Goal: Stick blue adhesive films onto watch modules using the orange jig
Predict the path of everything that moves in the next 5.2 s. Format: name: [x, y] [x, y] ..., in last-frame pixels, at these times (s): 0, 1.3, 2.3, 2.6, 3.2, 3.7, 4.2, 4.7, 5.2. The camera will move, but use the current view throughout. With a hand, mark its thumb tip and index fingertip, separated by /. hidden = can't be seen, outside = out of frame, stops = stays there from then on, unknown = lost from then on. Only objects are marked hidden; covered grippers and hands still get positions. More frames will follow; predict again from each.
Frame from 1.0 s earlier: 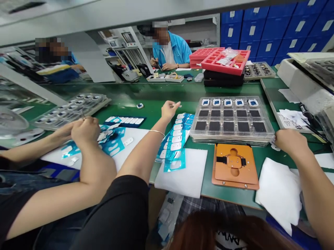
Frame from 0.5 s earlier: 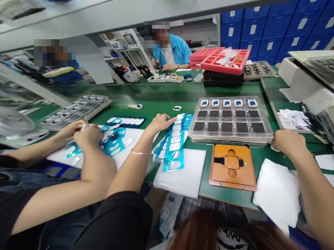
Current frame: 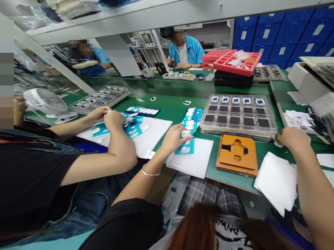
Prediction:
blue backing sheet with white films: [187, 135] [230, 131] [220, 132] [218, 129] [187, 126] [187, 136] [185, 140] stops
white and blue watch module: [215, 99] [215, 99] [215, 99] [215, 99] [215, 99] [215, 99] [215, 98] [219, 97] [236, 135]
black and white adhesive film: [186, 134] [235, 132] [237, 139] [244, 134] [236, 149] stops
black and white adhesive film: hidden [230, 124] [228, 128] [228, 130] [188, 124] [189, 131] stops
left hand: [191, 136]/[186, 129] [235, 146]/[227, 142] [234, 152]/[232, 147] [227, 145]/[225, 143] [183, 130]/[181, 136] [190, 131]/[182, 124] [219, 104]/[217, 102] [223, 100]/[223, 98] [233, 137]/[229, 132]
right hand: [270, 125]/[283, 135] [241, 138]/[238, 134] [247, 142]/[235, 140] [256, 134]/[246, 132] [241, 146]/[242, 151] [234, 159]/[242, 158] [234, 159]/[236, 154] [245, 137]/[244, 141] [235, 143]/[235, 138]

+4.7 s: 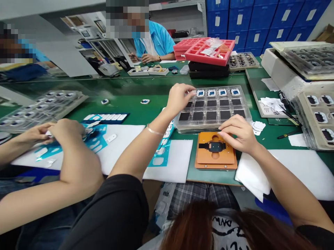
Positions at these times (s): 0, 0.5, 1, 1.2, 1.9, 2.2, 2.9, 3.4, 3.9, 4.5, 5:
white and blue watch module: [191, 92] [204, 133] [202, 139] [201, 139] [209, 143] [208, 144] [209, 144] [207, 144] [209, 145] [210, 146] [196, 140]
left hand: [196, 95]/[197, 93] [206, 136]/[203, 130] [207, 141]/[209, 138] [206, 138]/[208, 135] [201, 134]/[207, 138] [201, 135]/[207, 139] [201, 135]/[206, 139] [191, 133]/[199, 138] [161, 122]/[177, 130] [176, 129]/[188, 135] [206, 158]/[198, 129]
right hand: [219, 133]/[220, 137] [211, 141]/[208, 136] [217, 142]/[216, 141] [210, 146]/[210, 141] [216, 149]/[215, 147] [216, 150]/[216, 148] [214, 150]/[213, 142] [212, 149]/[211, 141] [191, 162]/[179, 141] [213, 156]/[213, 141] [207, 136]/[209, 140]

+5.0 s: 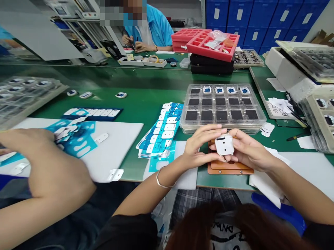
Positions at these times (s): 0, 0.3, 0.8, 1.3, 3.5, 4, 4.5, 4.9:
blue backing sheet with white films: [166, 143] [166, 143] [166, 143] [166, 143] [167, 144] [165, 143] [249, 129] [238, 129]
white and blue watch module: [224, 145] [220, 146] [222, 149] [219, 143] [159, 95] stops
black and white adhesive film: [168, 135] [168, 135] [168, 135] [168, 135] [168, 136] [196, 133] [252, 129] [240, 133]
left hand: [226, 164]/[224, 132] [225, 169]/[224, 132] [225, 169]/[228, 133] [220, 164]/[222, 128] [170, 146]/[168, 122] [160, 124]/[162, 124] [235, 134]/[238, 119] [229, 137]/[225, 138]
right hand: [231, 140]/[228, 143] [230, 142]/[229, 138] [226, 148]/[225, 147] [250, 140]/[253, 143] [262, 124]/[261, 125] [267, 108]/[262, 110] [252, 125]/[246, 117] [244, 132]/[244, 126]

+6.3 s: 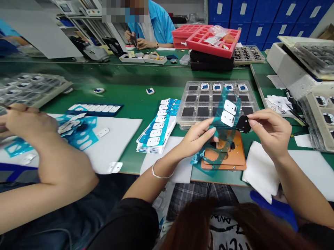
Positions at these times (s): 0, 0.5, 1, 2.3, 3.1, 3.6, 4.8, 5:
blue backing sheet with white films: [222, 131] [185, 106] [164, 131] [167, 135] stops
white and blue watch module: [229, 87] [229, 87] [229, 87] [229, 87] [229, 88] [232, 109] [234, 138] [234, 138]
black and white adhesive film: [243, 124] [232, 135] [223, 143] [223, 145] [226, 148] [225, 147] stops
left hand: [216, 129]/[224, 123] [180, 111]/[176, 96] [165, 122]/[163, 123] [219, 163]/[225, 152] [217, 168]/[227, 151] [215, 164]/[226, 151] [214, 154]/[222, 149] [214, 152]/[221, 147]
right hand: [250, 121]/[247, 120] [234, 131]/[234, 131] [231, 145]/[230, 146] [224, 156]/[225, 152] [230, 94]/[228, 91] [235, 104]/[231, 101] [232, 150]/[229, 151] [231, 151]/[228, 152]

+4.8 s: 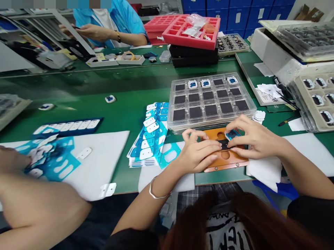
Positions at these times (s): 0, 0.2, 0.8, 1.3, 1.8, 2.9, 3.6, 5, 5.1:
left hand: [215, 155]/[222, 148] [215, 154]/[221, 146] [216, 152]/[217, 148] [217, 150]/[218, 148] [217, 145]/[217, 148] [221, 152]/[220, 143] [223, 158]/[222, 141] [215, 157]/[222, 152] [215, 156]/[222, 152]
right hand: [233, 147]/[229, 149] [232, 149]/[229, 149] [232, 149]/[229, 150] [237, 144]/[236, 148] [236, 145]/[238, 149] [236, 139]/[234, 136] [234, 142]/[232, 134] [237, 144]/[234, 136] [237, 144]/[234, 135]

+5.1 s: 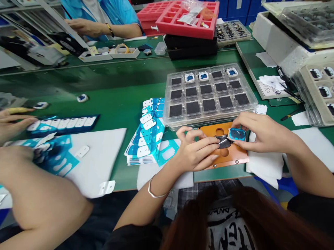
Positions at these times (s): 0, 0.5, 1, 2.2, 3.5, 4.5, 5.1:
white and blue watch module: [237, 135] [228, 137] [227, 137] [227, 135] [229, 135] [235, 129] [234, 132]
left hand: [214, 154]/[221, 149] [212, 154]/[219, 149] [214, 152]/[217, 148] [215, 152]/[216, 146] [215, 152]/[217, 143] [215, 153]/[215, 146] [215, 152]/[216, 147]
right hand: [236, 141]/[234, 132] [231, 141]/[229, 138] [233, 139]/[227, 138] [231, 138]/[228, 135] [235, 138]/[232, 136] [237, 134]/[238, 128] [236, 137]/[240, 131]

